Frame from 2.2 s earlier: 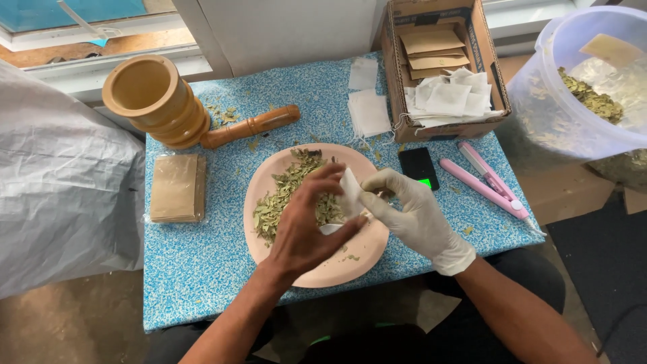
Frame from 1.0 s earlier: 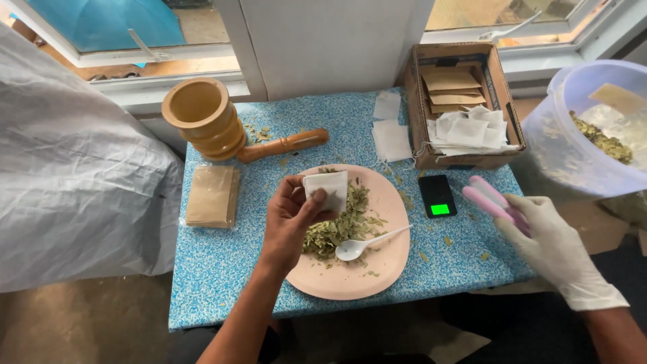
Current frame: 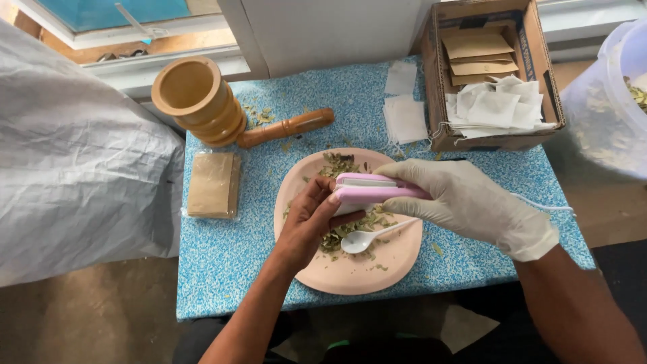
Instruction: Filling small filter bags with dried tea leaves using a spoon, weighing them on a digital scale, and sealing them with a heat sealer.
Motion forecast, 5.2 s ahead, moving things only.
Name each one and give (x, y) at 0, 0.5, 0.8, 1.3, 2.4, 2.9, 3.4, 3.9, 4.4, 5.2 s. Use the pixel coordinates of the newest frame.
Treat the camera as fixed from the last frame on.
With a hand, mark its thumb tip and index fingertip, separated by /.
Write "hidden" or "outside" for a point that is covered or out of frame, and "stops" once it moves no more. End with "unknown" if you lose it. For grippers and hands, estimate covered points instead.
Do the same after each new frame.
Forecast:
filled white filter bag: (351, 205) (351, 207) (350, 210) (350, 211) (357, 207) (360, 208) (359, 210) (361, 208) (360, 211) (346, 223)
pink heat sealer: (394, 188) (392, 192) (393, 194) (390, 199) (397, 193) (396, 192) (390, 194) (393, 193) (397, 201) (384, 207)
left hand: (335, 193)/(338, 190) (324, 190)/(332, 190) (322, 186)/(332, 188) (314, 185)/(324, 187) (341, 212)/(337, 174) (342, 208)/(338, 172) (343, 208)/(339, 171) (340, 209)/(338, 170) (324, 194)/(335, 171) (337, 214)/(357, 207)
right hand: (383, 205)/(373, 166) (380, 208)/(369, 172) (379, 208)/(366, 176) (377, 213)/(361, 182) (378, 204)/(367, 172) (379, 207)/(368, 175) (376, 207)/(366, 177) (378, 206)/(366, 178) (378, 213)/(366, 186) (370, 223)/(357, 193)

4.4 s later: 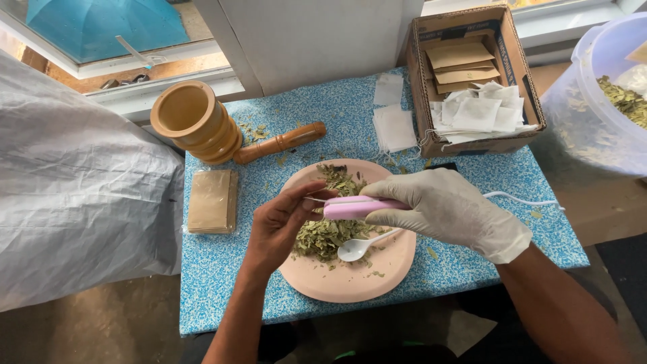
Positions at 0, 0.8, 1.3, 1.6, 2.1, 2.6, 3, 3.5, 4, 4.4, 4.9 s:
filled white filter bag: (349, 218) (336, 231) (338, 221) (338, 220) (337, 217) (333, 216) stops
pink heat sealer: (380, 207) (369, 213) (369, 209) (369, 209) (367, 206) (361, 206) (360, 203) (354, 199) stops
left hand: (313, 204)/(323, 181) (327, 222)/(346, 215) (335, 231)/(336, 200) (329, 222)/(331, 202) (327, 217)/(329, 195) (322, 217)/(325, 191) (329, 215)/(327, 195) (330, 212)/(325, 202) (328, 210)/(325, 204) (328, 211)/(324, 202) (334, 212)/(324, 204)
right hand: (365, 219)/(353, 195) (358, 229)/(345, 201) (358, 223)/(345, 193) (358, 219)/(343, 189) (358, 220)/(344, 191) (354, 215)/(339, 191) (353, 212)/(337, 183) (345, 214)/(333, 183) stops

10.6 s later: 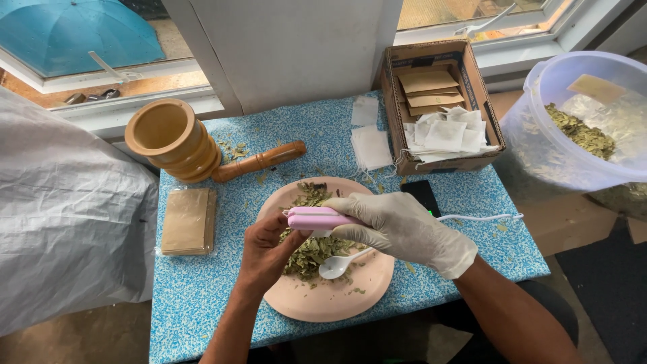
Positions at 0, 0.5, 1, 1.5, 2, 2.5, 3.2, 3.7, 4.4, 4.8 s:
filled white filter bag: (318, 233) (299, 214) (279, 212) (266, 215) (281, 220) (284, 239) (289, 236) (325, 208) (457, 129) (451, 134)
pink heat sealer: (343, 219) (392, 208) (485, 213) (463, 214) (428, 235) stops
left hand: (314, 230)/(311, 228) (293, 216)/(295, 219) (275, 214)/(278, 215) (273, 214)/(271, 221) (287, 218)/(293, 213) (308, 238)/(318, 227) (310, 232)/(313, 224) (300, 219)/(303, 205) (269, 210)/(271, 201) (264, 211)/(267, 201)
right hand: (333, 230)/(320, 199) (377, 221)/(369, 181) (478, 215)/(491, 211) (472, 220)/(488, 208) (464, 211)/(460, 193) (293, 249)/(270, 229) (303, 229)/(304, 221) (338, 193)/(335, 192) (453, 140)/(465, 139) (441, 118)/(455, 116)

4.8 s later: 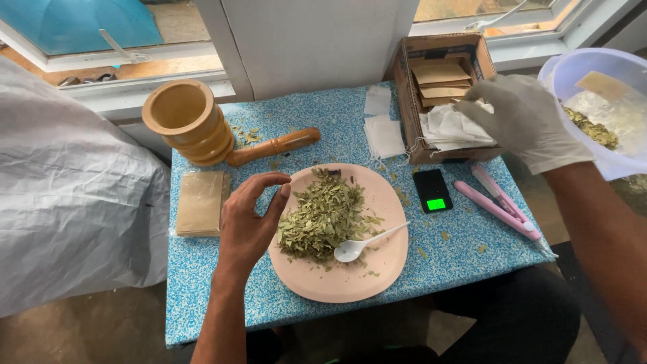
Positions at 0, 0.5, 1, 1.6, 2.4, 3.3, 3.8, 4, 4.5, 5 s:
white filter bag: (385, 138) (385, 138) (382, 136) (342, 197) (336, 224) (331, 215) (328, 203) (323, 201) (303, 194) (300, 195)
left hand: (288, 190)/(289, 181) (284, 186)/(286, 178) (286, 189)/(289, 182) (328, 228)/(322, 179) (338, 226)/(335, 217) (327, 207)/(334, 198) (340, 222)/(330, 182) (326, 216)/(321, 187) (311, 207)/(303, 179) (307, 207)/(299, 180)
right hand: (458, 105)/(471, 104) (393, 147)/(398, 139) (396, 134)/(394, 132) (348, 194)/(345, 196) (339, 218)/(352, 221) (350, 218)/(334, 202) (343, 218)/(338, 211) (354, 209)/(345, 183) (378, 245)/(377, 231) (393, 237)/(397, 241)

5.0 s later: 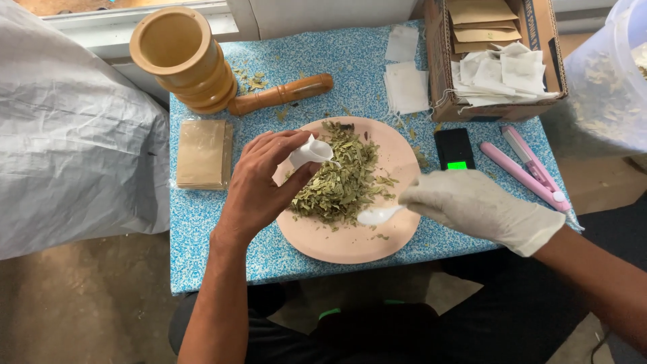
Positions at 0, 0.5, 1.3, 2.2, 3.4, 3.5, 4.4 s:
white filter bag: (311, 153) (311, 153) (320, 163) (335, 174) (337, 168) (335, 166) (315, 154)
white plastic spoon: (390, 211) (376, 220) (383, 182) (403, 153) (379, 150) (378, 148) (406, 181)
left hand: (318, 166)/(311, 135) (317, 167)/(311, 135) (326, 177)/(323, 143) (341, 189)/(341, 153) (344, 181)/(341, 149) (343, 180)/(338, 149) (326, 167)/(322, 132)
right hand: (410, 203)/(413, 207) (388, 208)/(382, 208) (393, 183)/(398, 184) (423, 155)/(415, 152) (427, 137)/(415, 152) (432, 137)/(415, 150) (426, 185)/(422, 171)

